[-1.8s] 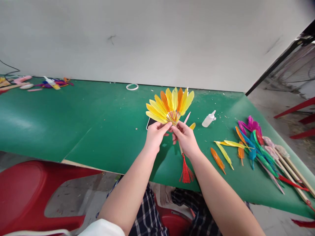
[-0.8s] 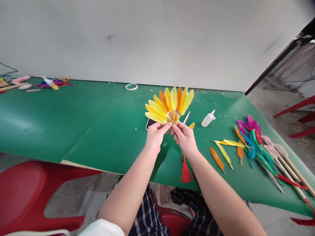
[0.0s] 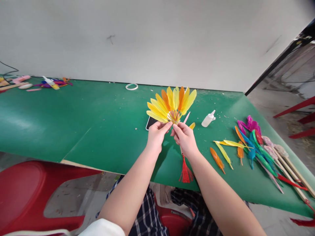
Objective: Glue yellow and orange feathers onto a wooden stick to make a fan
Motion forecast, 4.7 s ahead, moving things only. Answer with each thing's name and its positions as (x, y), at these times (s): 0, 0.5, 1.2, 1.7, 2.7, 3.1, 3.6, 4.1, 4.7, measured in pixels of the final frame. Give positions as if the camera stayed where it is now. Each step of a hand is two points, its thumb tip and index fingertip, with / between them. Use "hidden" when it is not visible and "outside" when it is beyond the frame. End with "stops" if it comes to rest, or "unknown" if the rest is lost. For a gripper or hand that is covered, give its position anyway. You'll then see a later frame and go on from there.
yellow and orange feather fan with wooden handle and red tassel: (173, 111) (174, 111) (171, 112) (175, 111) (177, 111) (176, 111) (164, 109) (167, 108) (169, 109)
left hand: (172, 123)/(171, 122) (172, 122)/(171, 122) (174, 123)/(173, 122) (172, 122)/(172, 122) (173, 123)/(173, 122) (174, 122)/(176, 122) (164, 118)/(166, 118) (168, 120)/(168, 120) (169, 121)/(169, 121)

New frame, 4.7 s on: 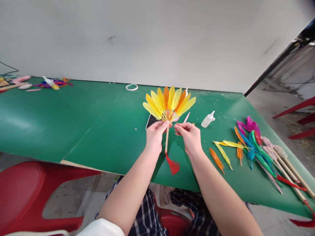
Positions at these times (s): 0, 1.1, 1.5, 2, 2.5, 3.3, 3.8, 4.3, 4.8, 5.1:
yellow and orange feather fan with wooden handle and red tassel: (169, 109) (169, 109) (168, 108) (182, 115) (181, 115) (182, 114) (183, 114) (185, 114) (171, 115) (171, 115)
left hand: (169, 121)/(169, 121) (168, 120)/(168, 119) (168, 120)/(167, 119) (178, 126)/(174, 120) (177, 128)/(175, 121) (176, 126)/(174, 122) (176, 127)/(174, 124) (172, 125)/(171, 123) (167, 121)/(165, 119) (170, 122)/(168, 119)
right hand: (176, 125)/(177, 125) (175, 125)/(174, 125) (173, 127)/(178, 128) (176, 123)/(174, 122) (176, 123)/(174, 125) (176, 123)/(174, 125) (175, 124)/(173, 125) (178, 122)/(174, 126) (170, 128)/(171, 127) (171, 127)/(171, 128)

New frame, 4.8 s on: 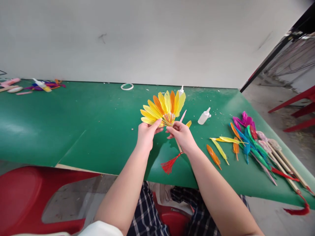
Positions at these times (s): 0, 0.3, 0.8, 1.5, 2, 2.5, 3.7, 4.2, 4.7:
yellow and orange feather fan with wooden handle and red tassel: (166, 113) (166, 113) (166, 113) (167, 112) (166, 114) (169, 109) (170, 115) (172, 117) (172, 117)
left hand: (162, 119)/(161, 118) (166, 121)/(163, 118) (165, 121)/(163, 118) (165, 121)/(164, 118) (161, 118)/(159, 116) (148, 117)/(148, 110) (171, 124)/(171, 123) (172, 125)/(173, 125) (172, 124)/(173, 125)
right hand: (166, 127)/(167, 126) (167, 126)/(167, 127) (167, 125)/(168, 127) (168, 124)/(169, 128) (168, 124)/(169, 130) (171, 124)/(170, 117) (177, 120)/(175, 118) (178, 120)/(177, 115) (178, 119)/(178, 115)

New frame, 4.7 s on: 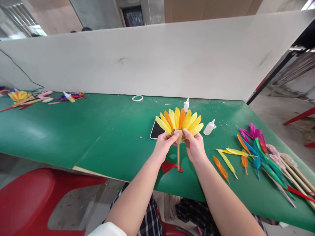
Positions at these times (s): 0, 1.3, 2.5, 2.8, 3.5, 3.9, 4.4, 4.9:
yellow and orange feather fan with wooden handle and red tassel: (179, 127) (170, 122) (163, 129) (162, 128) (164, 125) (168, 130) (172, 134) (173, 135)
left hand: (179, 134)/(180, 135) (173, 130)/(172, 127) (149, 121)/(145, 113) (150, 120)/(145, 111) (143, 115)/(138, 109) (156, 122)/(151, 110) (162, 125)/(157, 113) (164, 126)/(160, 114)
right hand: (185, 130)/(184, 126) (172, 138)/(171, 137) (172, 139)/(170, 138) (172, 139)/(169, 138) (173, 137)/(172, 137) (179, 142)/(178, 142) (183, 146)/(181, 146) (184, 146)/(182, 145)

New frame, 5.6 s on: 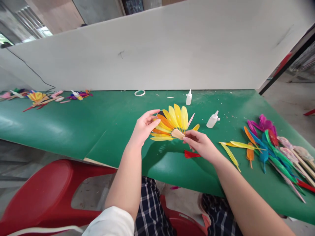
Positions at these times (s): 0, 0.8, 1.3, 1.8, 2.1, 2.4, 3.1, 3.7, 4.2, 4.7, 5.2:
yellow and orange feather fan with wooden handle and red tassel: (173, 127) (174, 126) (169, 131) (170, 130) (171, 129) (171, 130) (174, 127) (179, 121) (179, 121) (181, 119) (182, 115)
left hand: (161, 121)/(160, 111) (162, 121)/(158, 108) (162, 118)/(157, 106) (161, 118)/(157, 108) (161, 120)/(157, 108) (161, 120)/(157, 108) (163, 122)/(158, 108) (163, 119)/(157, 108) (163, 117)/(158, 108) (169, 121)/(161, 109) (186, 131)/(181, 119)
right hand: (183, 138)/(182, 137) (185, 137)/(183, 137) (181, 141)/(179, 141) (183, 140)/(181, 139) (183, 139)/(181, 139) (183, 140)/(181, 139) (184, 138)/(182, 137) (188, 133)/(186, 133) (188, 132)/(187, 132) (190, 131)/(189, 130) (192, 132)/(188, 123)

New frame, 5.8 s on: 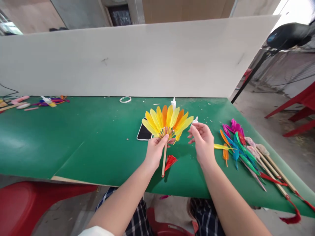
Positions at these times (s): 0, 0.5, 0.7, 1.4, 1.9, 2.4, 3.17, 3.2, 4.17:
yellow and orange feather fan with wooden handle and red tassel: (167, 128) (175, 131) (155, 122) (164, 127) (171, 133) (174, 140) (173, 140) (173, 140) (171, 138)
small white glue bottle: (195, 122) (195, 122) (195, 122) (195, 122) (195, 122) (195, 122) (195, 122) (195, 122) (231, 116)
golden yellow feather: (179, 133) (179, 133) (179, 133) (179, 133) hidden hidden hidden hidden (179, 142)
left hand: (169, 135)/(172, 137) (177, 142)/(177, 142) (160, 143)/(164, 140) (170, 135)/(169, 135) (176, 146)/(174, 143) (175, 151)/(171, 155) (177, 148)/(177, 150) (177, 147)/(176, 148) (179, 147)/(179, 149)
right hand: (191, 127)/(192, 126) (199, 124)/(195, 126) (230, 119)/(222, 120) (184, 140)/(180, 135) (183, 143)/(183, 143) (195, 138)/(191, 136) (181, 144)/(180, 139) (185, 140)/(184, 135) (234, 118)/(231, 114)

